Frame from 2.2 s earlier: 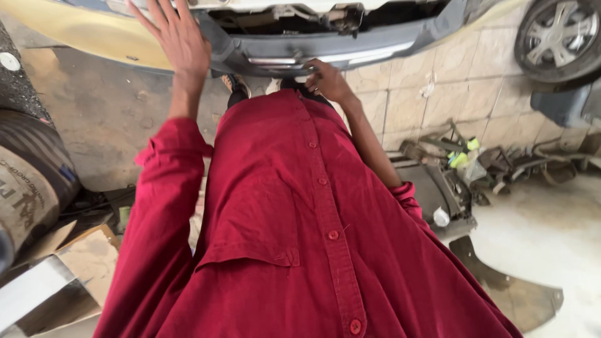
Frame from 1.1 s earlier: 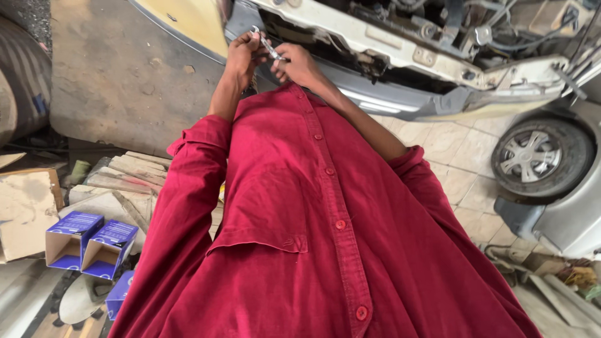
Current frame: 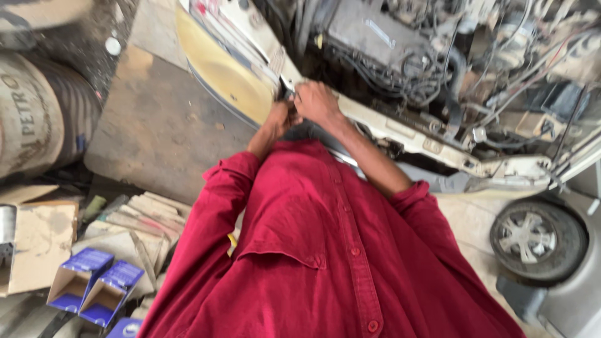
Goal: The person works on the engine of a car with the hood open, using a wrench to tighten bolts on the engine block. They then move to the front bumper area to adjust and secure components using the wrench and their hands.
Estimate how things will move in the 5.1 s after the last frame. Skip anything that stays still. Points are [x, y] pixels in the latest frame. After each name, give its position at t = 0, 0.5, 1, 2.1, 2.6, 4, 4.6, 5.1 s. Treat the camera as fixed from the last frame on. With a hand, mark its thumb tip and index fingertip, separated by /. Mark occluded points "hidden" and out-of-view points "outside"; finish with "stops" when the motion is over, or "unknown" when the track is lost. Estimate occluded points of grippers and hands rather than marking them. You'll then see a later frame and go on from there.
small silver wrench: [290, 93] [299, 99] [300, 98] [296, 96] [300, 100] [299, 104] [295, 95] [298, 98]
left hand: [298, 87]/[306, 94] [294, 88]/[307, 98] [288, 77]/[302, 94] [291, 82]/[309, 92] [295, 82]/[309, 96] [292, 90]/[304, 101] stops
right hand: [292, 94]/[296, 93] [305, 104]/[309, 104] [309, 105]/[311, 103] [300, 97]/[302, 94] [308, 103]/[313, 101] [304, 107]/[305, 104] [298, 98]/[297, 90] [303, 99]/[304, 95]

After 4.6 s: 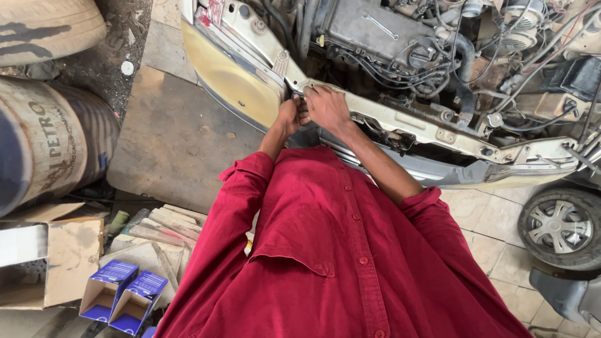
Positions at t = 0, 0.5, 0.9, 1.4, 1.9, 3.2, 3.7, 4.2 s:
right hand: [305, 97]/[304, 89] [310, 97]/[311, 93] [309, 97]/[310, 94] [308, 96]/[309, 93] [310, 96]/[311, 94] [313, 98]/[313, 95] stops

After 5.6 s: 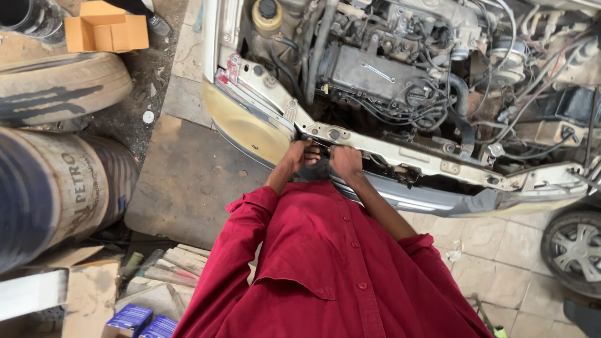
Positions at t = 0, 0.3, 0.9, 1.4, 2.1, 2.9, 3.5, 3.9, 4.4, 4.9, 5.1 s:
small silver wrench: [321, 145] [325, 144] [329, 147] [320, 138] [322, 142] [327, 143] [339, 149] [336, 149] [328, 142] [323, 137] [327, 140]
left hand: [314, 133]/[323, 140] [317, 131]/[325, 139] [321, 134]/[329, 142] [316, 127]/[331, 138] [321, 132]/[332, 136] [322, 133]/[333, 139] [346, 140]/[347, 148] [336, 139]/[339, 146] [320, 130]/[333, 134] stops
right hand: [328, 149]/[332, 151] [331, 146]/[335, 149] [334, 148]/[336, 147] [324, 140]/[323, 132] [320, 142]/[322, 139] [328, 141]/[331, 139] [340, 147]/[342, 146] [339, 147]/[340, 145] [333, 145]/[331, 140] [327, 137]/[329, 135] [335, 140]/[338, 139]

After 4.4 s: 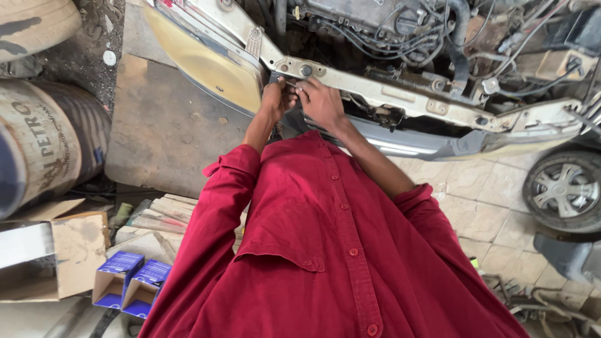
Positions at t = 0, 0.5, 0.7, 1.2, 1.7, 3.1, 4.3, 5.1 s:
right hand: [295, 87]/[293, 81] [288, 78]/[291, 76] [297, 82]/[301, 80] [310, 92]/[311, 94] [296, 90]/[296, 83] [289, 84]/[298, 85] [296, 89]/[305, 94] [287, 75]/[298, 92]

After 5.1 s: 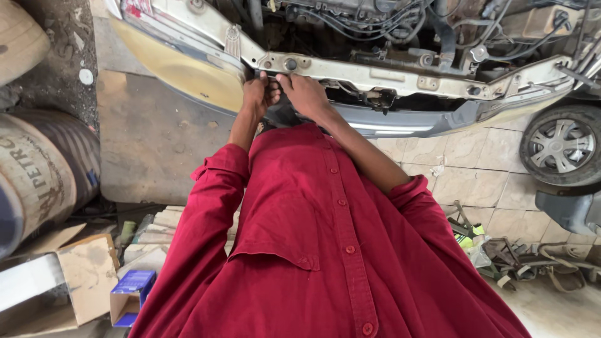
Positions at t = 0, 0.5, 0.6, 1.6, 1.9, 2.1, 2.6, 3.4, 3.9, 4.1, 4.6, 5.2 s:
small silver wrench: [273, 78] [285, 77] [285, 77] [277, 73] hidden hidden hidden [274, 75] [274, 79] [284, 80] [274, 79] hidden
right hand: [273, 70]/[287, 86] [291, 70]/[300, 78] [291, 69]/[300, 77] [265, 66]/[285, 80] [258, 69]/[281, 84] [258, 69]/[280, 83] [260, 65]/[284, 83] [264, 72]/[284, 89] [274, 73]/[281, 87] [290, 73]/[294, 94] [274, 77]/[278, 91] [253, 71]/[270, 85]

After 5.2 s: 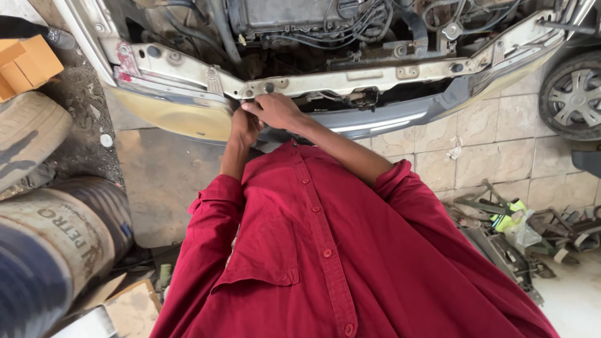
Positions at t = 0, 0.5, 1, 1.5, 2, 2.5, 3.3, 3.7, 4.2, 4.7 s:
left hand: [246, 92]/[259, 89] [264, 99]/[264, 91] [240, 82]/[261, 89] [238, 80]/[263, 92] [249, 83]/[262, 80] [243, 74]/[264, 71] [250, 98]/[245, 87] [248, 105]/[250, 95] [253, 101]/[255, 88] [252, 99]/[255, 83]
right hand: [237, 102]/[257, 110] [228, 96]/[249, 104] [234, 89]/[252, 95] [249, 84]/[263, 93] [228, 94]/[249, 97] [229, 96]/[249, 97] [228, 92]/[249, 89] [233, 97]/[253, 100] [247, 97]/[265, 110] [261, 91]/[274, 108]

